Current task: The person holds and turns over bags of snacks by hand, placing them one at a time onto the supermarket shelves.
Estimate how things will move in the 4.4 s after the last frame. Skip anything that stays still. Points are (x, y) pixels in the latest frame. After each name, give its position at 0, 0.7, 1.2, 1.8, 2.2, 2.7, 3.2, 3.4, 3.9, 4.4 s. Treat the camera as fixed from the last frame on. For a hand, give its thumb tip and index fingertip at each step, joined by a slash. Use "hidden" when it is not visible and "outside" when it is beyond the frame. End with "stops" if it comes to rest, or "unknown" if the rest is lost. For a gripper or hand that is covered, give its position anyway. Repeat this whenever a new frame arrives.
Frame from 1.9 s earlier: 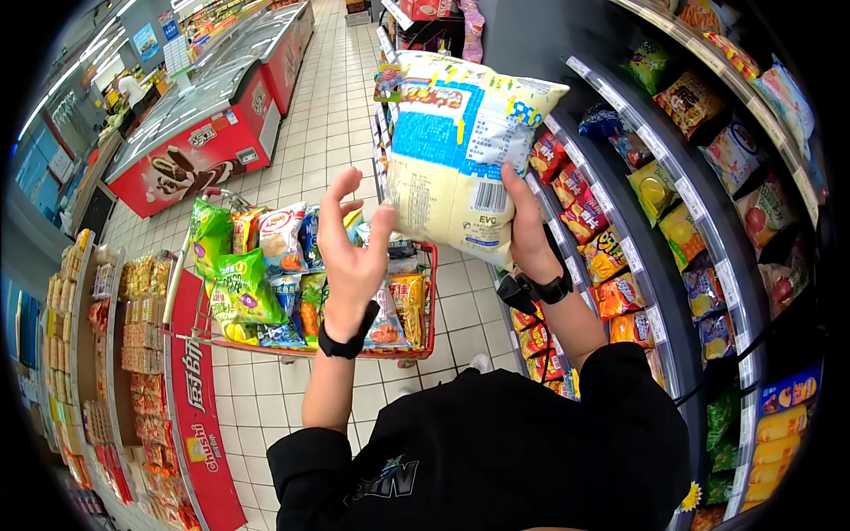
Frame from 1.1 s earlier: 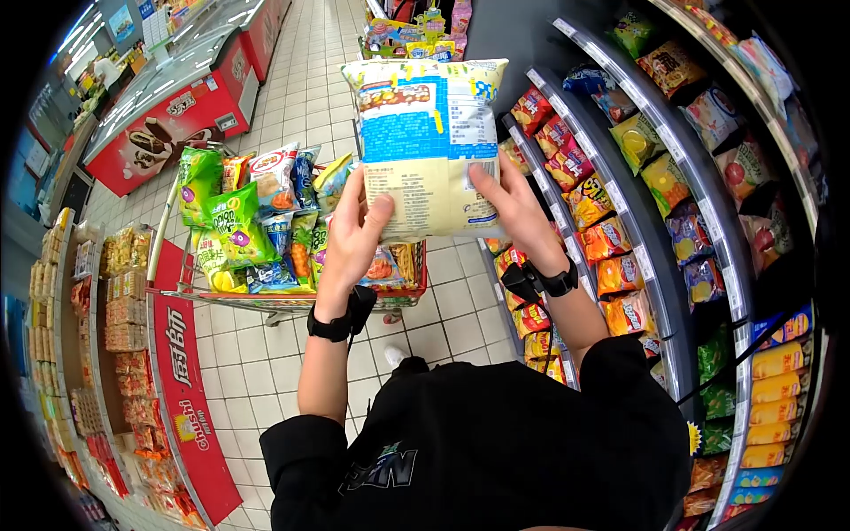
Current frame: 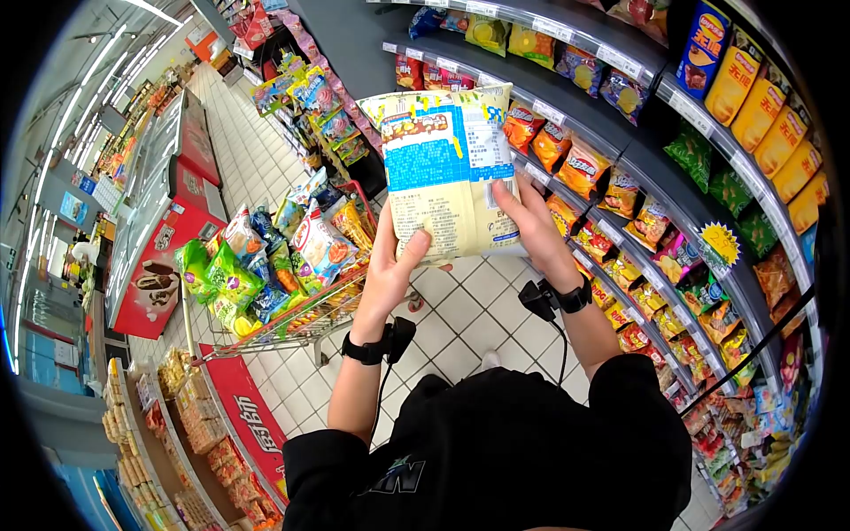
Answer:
cream Oishi cheese sticks bag: (446, 173) (277, 304) (277, 295) (394, 181) (460, 145) (452, 86) (361, 84) (364, 80) (389, 30) (426, 5)
left hand: (425, 228)/(412, 188) (271, 370)/(260, 311) (276, 367)/(272, 312) (415, 262)/(370, 212) (476, 248)/(424, 178) (453, 190)/(434, 129) (334, 115)/(328, 101) (337, 108)/(346, 97) (363, 51)/(370, 47) (402, 20)/(410, 21)
right hand: (496, 178)/(482, 165) (316, 322)/(321, 274) (318, 328)/(323, 263) (462, 247)/(458, 215) (479, 214)/(502, 153) (455, 126)/(485, 92) (376, 107)/(394, 72) (377, 99)/(393, 69) (406, 47)/(412, 26) (440, 17)/(449, 1)

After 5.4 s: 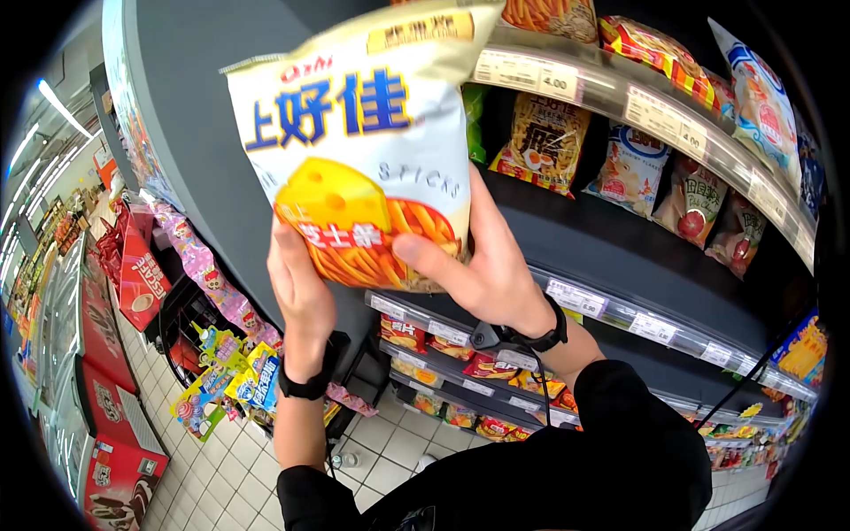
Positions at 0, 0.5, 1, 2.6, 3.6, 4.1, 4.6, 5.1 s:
cream Oishi cheese sticks bag: (361, 153) (314, 26) outside hidden hidden hidden hidden hidden
left hand: (279, 221)/(311, 191) (202, 39)/(236, 14) outside unknown
right hand: (398, 243)/(435, 133) outside outside unknown

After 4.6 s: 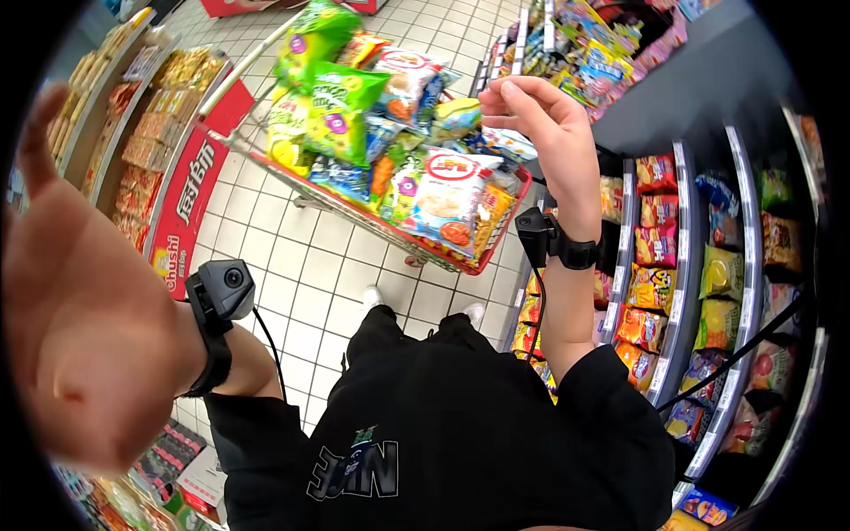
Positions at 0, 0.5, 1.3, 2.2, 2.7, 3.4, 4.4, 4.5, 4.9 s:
green onion rings bag: (341, 113) (341, 113) (341, 113) (341, 113) (343, 109) (338, 98) (323, 95) (328, 101) (414, 166)
right hand: (515, 84)/(494, 83) (362, 55)/(347, 64) (492, 88)/(474, 85) (364, 97)/(382, 99) (343, 133)/(384, 105) (346, 109)/(371, 100) (318, 106)/(348, 108) (325, 112)/(354, 116) (414, 190)/(435, 185)

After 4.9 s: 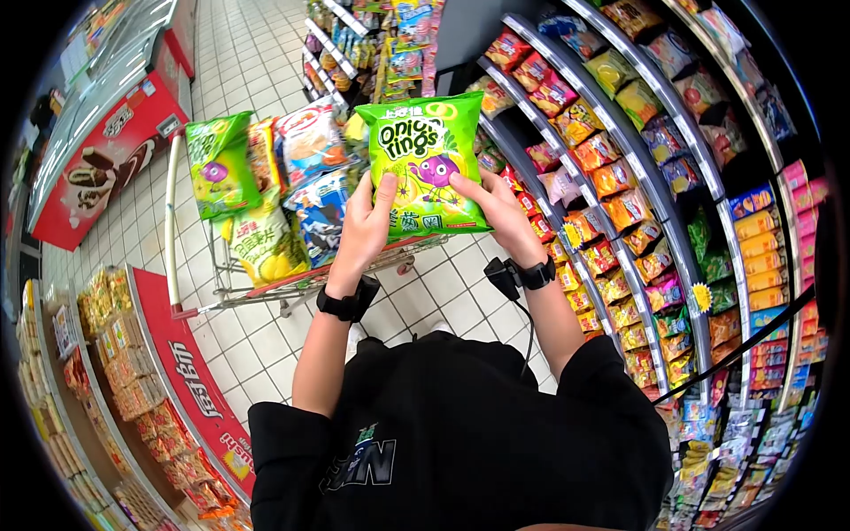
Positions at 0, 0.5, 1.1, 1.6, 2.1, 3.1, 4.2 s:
green onion rings bag: (425, 166) (593, 192) (640, 179) (632, 92) (650, 66) outside outside
left hand: (389, 172)/(395, 171) (566, 186)/(559, 182) (619, 168)/(612, 171) (608, 90)/(606, 91) (620, 64)/(614, 60) outside outside
right hand: (450, 174)/(441, 168) (599, 203)/(579, 197) (646, 189)/(630, 186) (642, 109)/(630, 107) (651, 84)/(646, 76) (659, 14)/(666, 11) outside

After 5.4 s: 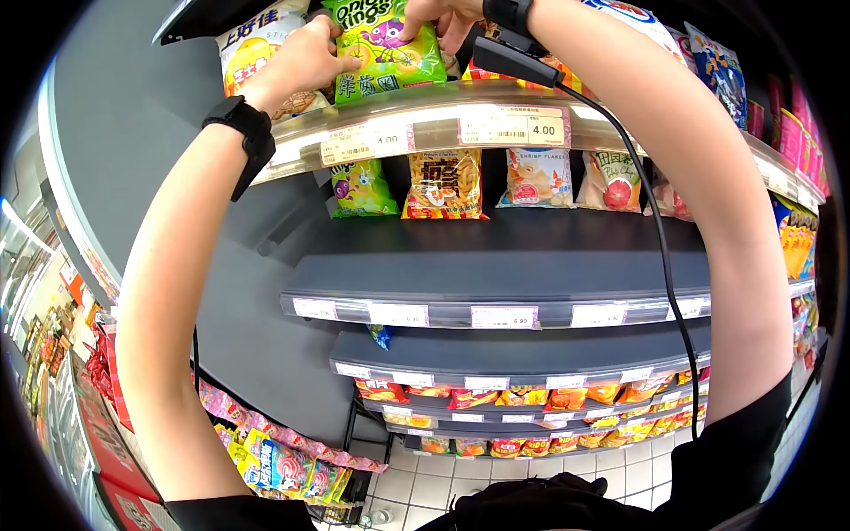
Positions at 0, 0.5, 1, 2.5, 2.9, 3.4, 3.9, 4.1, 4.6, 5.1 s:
green onion rings bag: (385, 40) (387, 48) (437, 61) (760, 285) (760, 285) (760, 285) hidden hidden hidden hidden
left hand: (356, 56)/(335, 29) (346, 52)/(322, 34) (335, 44)/(301, 57) unknown
right hand: (397, 42)/(430, 26) (383, 32)/(410, 19) outside unknown

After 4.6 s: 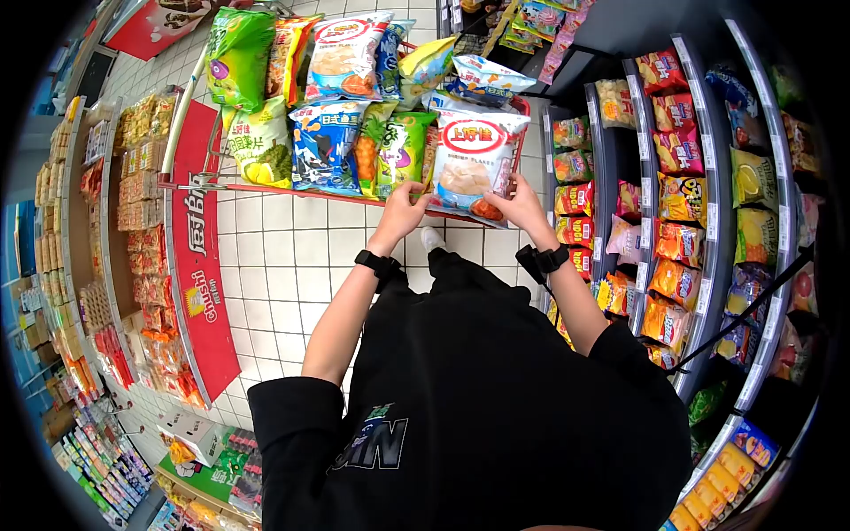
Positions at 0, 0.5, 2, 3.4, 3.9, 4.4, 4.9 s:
white and blue shrimp flakes bag: (474, 165) (457, 169) (461, 162) stops
green onion rings bag: (240, 58) (240, 58) (235, 57) (345, 184) (522, 367) (568, 380) (684, 263)
left hand: (429, 191)/(422, 184) (342, 202)/(343, 194) (181, 71)/(199, 63) (240, 217)/(280, 176) (467, 394)/(501, 359) (560, 399)/(577, 366) (690, 265)/(692, 244)
right hand: (487, 192)/(508, 171) (452, 155)/(506, 128) (209, 67)/(248, 38) (282, 254)/(408, 212) (502, 432)/(550, 399) (554, 433)/(595, 412) (706, 329)/(713, 303)

